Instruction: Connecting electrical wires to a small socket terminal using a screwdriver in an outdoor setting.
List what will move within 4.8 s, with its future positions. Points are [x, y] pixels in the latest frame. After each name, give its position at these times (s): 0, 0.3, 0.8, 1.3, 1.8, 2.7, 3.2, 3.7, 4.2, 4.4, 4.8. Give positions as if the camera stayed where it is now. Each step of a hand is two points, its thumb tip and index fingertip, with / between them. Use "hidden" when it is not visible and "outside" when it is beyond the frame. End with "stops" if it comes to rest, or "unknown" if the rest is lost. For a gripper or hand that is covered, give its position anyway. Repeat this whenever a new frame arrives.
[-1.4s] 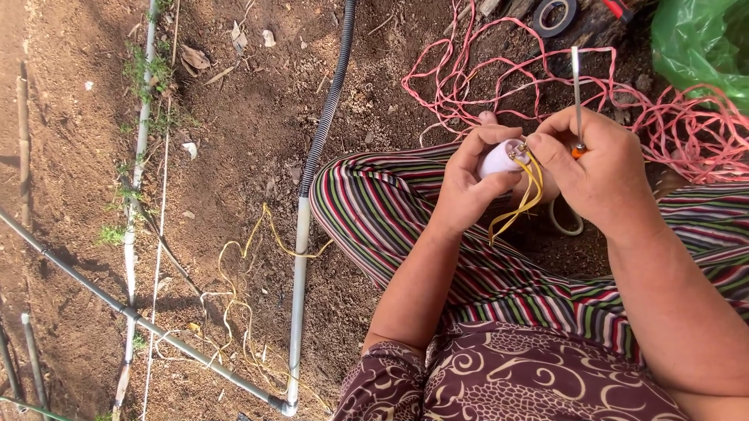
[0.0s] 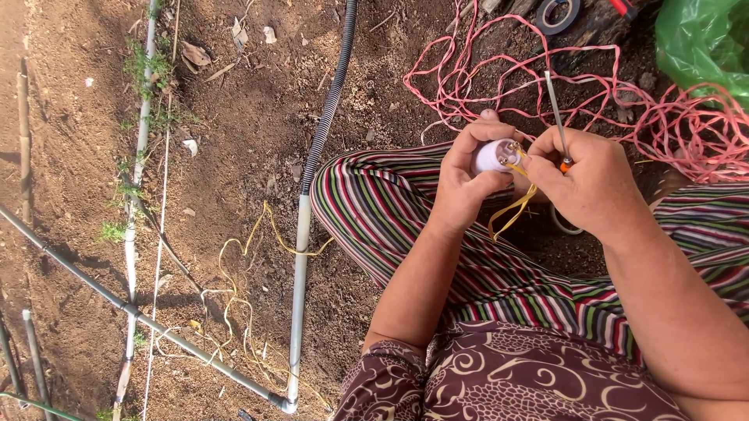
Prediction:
white lamp socket: [497, 157] [500, 160] [496, 157] [490, 146] [476, 150] [494, 153] [499, 156] [501, 160] [499, 160] stops
orange and black screwdriver: [563, 150] [562, 152] [563, 150] [577, 147] [547, 169] [560, 154] [558, 154] [561, 155] [557, 154] [553, 155] [551, 156]
yellow electrical wire: [525, 196] [523, 204] [525, 197] [522, 186] [484, 189] [522, 199] [525, 208] [533, 212] stops
left hand: [504, 181]/[507, 135] [509, 184]/[510, 144] [503, 183]/[505, 140] [499, 173]/[490, 130] [478, 171]/[476, 130] [501, 179]/[494, 136] [507, 181]/[501, 136] [509, 183]/[505, 142] [508, 183]/[503, 144] stops
right hand: [534, 165]/[535, 167] [536, 166]/[538, 169] [529, 163]/[527, 161] [532, 156]/[532, 154] [500, 168]/[497, 171] [523, 161]/[529, 157] [538, 157]/[540, 154] [537, 158]/[545, 158] [534, 157]/[541, 155] [530, 158]/[540, 157] [530, 161]/[538, 162]

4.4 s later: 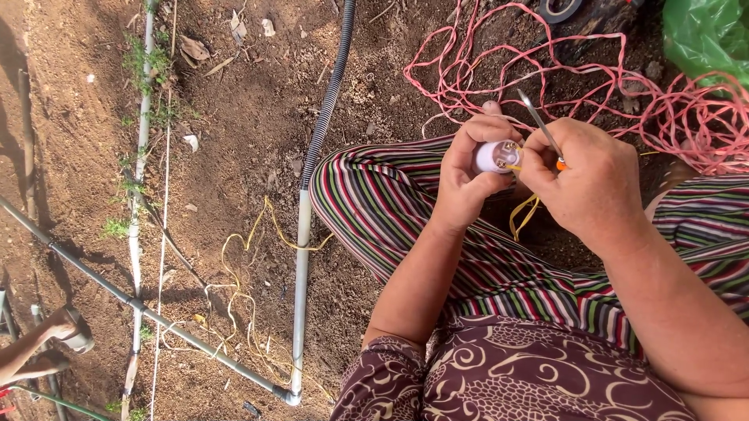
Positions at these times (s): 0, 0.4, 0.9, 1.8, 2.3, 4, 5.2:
white lamp socket: [497, 157] [497, 161] [494, 162] [461, 161] [430, 212] hidden [492, 167]
orange and black screwdriver: [555, 150] [553, 150] [550, 154] [552, 145] [499, 207] [738, 217] [604, 289]
yellow electrical wire: [528, 205] [531, 208] [526, 209] [491, 191] [472, 263] hidden [512, 212]
left hand: [506, 181]/[504, 140] [506, 184]/[505, 142] [506, 183]/[506, 147] [481, 185]/[467, 145] [450, 233]/[450, 198] unknown
right hand: [531, 152]/[541, 152] [531, 156]/[539, 156] [528, 160]/[538, 159] [513, 160]/[506, 155] [472, 227]/[473, 237] outside/[720, 146] [588, 280]/[559, 208]

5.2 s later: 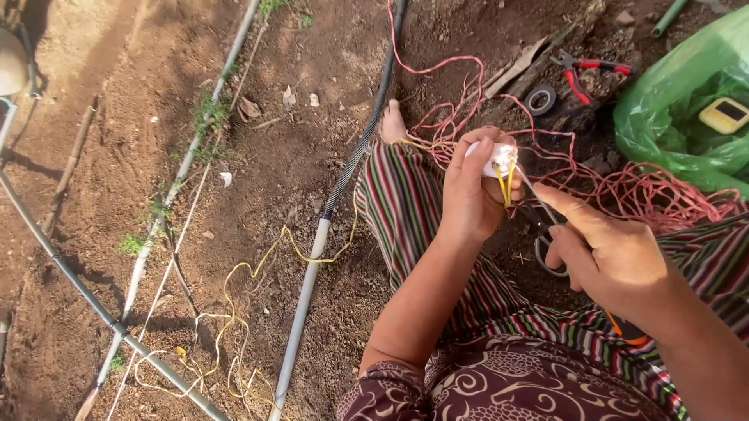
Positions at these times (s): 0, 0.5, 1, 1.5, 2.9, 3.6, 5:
white lamp socket: [494, 158] [505, 160] [513, 163] [512, 175] [526, 184] stops
orange and black screwdriver: [573, 248] [594, 188] [585, 183] [576, 178] stops
yellow electrical wire: [507, 193] [515, 189] [524, 189] [533, 188] [541, 198] stops
left hand: [484, 143]/[493, 134] [491, 145]/[498, 137] [523, 163]/[520, 141] [507, 169]/[512, 158] [521, 165]/[519, 172] [522, 159]/[524, 163] [527, 167]/[523, 172]
right hand: [562, 241]/[540, 187] [568, 189]/[569, 165] unknown

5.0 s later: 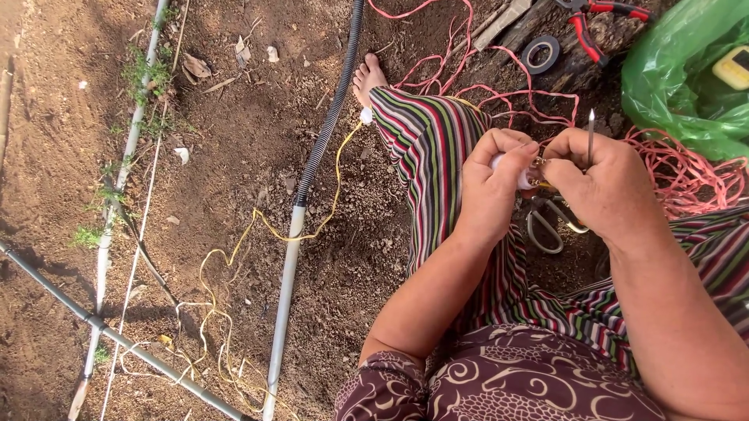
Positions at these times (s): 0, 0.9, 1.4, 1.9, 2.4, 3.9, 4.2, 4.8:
white lamp socket: [522, 172] [520, 171] [520, 174] [524, 178] [523, 187] [508, 174] stops
orange and black screwdriver: [589, 161] [578, 176] [579, 166] [591, 171] [601, 183] [568, 178] [556, 195] [544, 198]
yellow electrical wire: [543, 185] [533, 180] [534, 186] [536, 189] [537, 185] [525, 185] stops
left hand: [527, 152]/[522, 158] [512, 143]/[512, 154] [512, 149]/[511, 159] [512, 151]/[521, 163] [509, 163]/[515, 174] [499, 143]/[504, 156] [500, 138]/[502, 162] [502, 140]/[499, 164]
right hand: [554, 169]/[546, 172] [549, 170]/[556, 171] [544, 174]/[547, 174] [545, 180]/[545, 174] [550, 188]/[546, 181] [537, 178]/[543, 174] [534, 170]/[542, 182] [545, 165]/[543, 180]

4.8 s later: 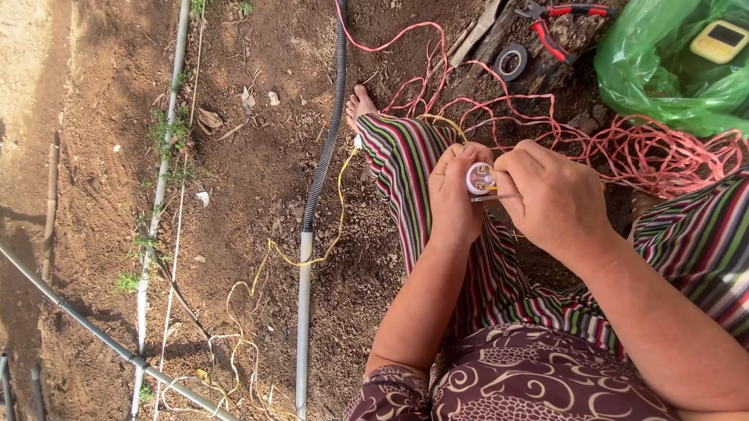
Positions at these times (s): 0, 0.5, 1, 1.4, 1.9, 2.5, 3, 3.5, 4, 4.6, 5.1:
orange and black screwdriver: [510, 196] [516, 191] [532, 175] [541, 166] [549, 167] [555, 176] [527, 182] [530, 185] [533, 176] [535, 166] [576, 172]
yellow electrical wire: [494, 187] [493, 186] [495, 185] [498, 187] [500, 186] [503, 191] [499, 192] [504, 186] [505, 186] [505, 178] [505, 171]
left hand: [468, 146]/[469, 169] [467, 146]/[468, 164] [458, 148]/[481, 153] [467, 154]/[478, 165] [466, 153]/[480, 162] [478, 165]/[488, 162] [483, 166]/[480, 172] [487, 160]/[487, 164] [491, 170]/[486, 170] [490, 160]/[499, 160] [464, 138]/[509, 144]
right hand: [506, 165]/[507, 179] [506, 170]/[508, 176] [508, 177]/[509, 169] [508, 177]/[512, 172] [512, 175]/[515, 170] [511, 177]/[512, 181] [506, 183]/[504, 176] [513, 182]/[511, 171] [511, 179]/[509, 168] [508, 169]/[511, 161] [523, 167]/[519, 160]

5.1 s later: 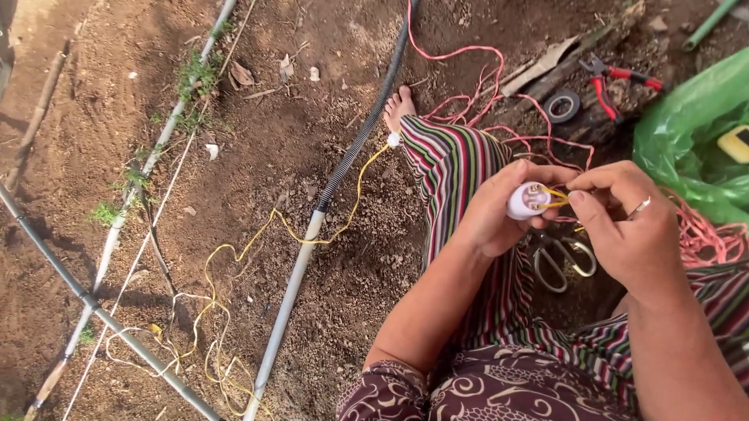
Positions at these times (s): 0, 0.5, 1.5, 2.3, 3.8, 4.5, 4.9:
white lamp socket: [528, 200] [529, 201] [513, 201] [447, 218] [482, 218] [492, 223] [490, 221]
orange and black screwdriver: [630, 215] [582, 220] [576, 219] [555, 273] [547, 235] [559, 236] [559, 237]
yellow electrical wire: [558, 199] [547, 205] [534, 206] [478, 233] [498, 223] [512, 222] [512, 224]
left hand: [525, 160]/[565, 176] [532, 171]/[527, 183] [515, 165]/[521, 187] [444, 195]/[459, 206] [489, 207]/[490, 205] [499, 212]/[494, 202] [492, 199]/[494, 200]
right hand: [577, 199]/[576, 192] [558, 195]/[564, 191] [546, 194]/[551, 190] [509, 252]/[515, 239] [502, 215]/[512, 211] [516, 217]/[524, 212] [518, 219]/[526, 214]

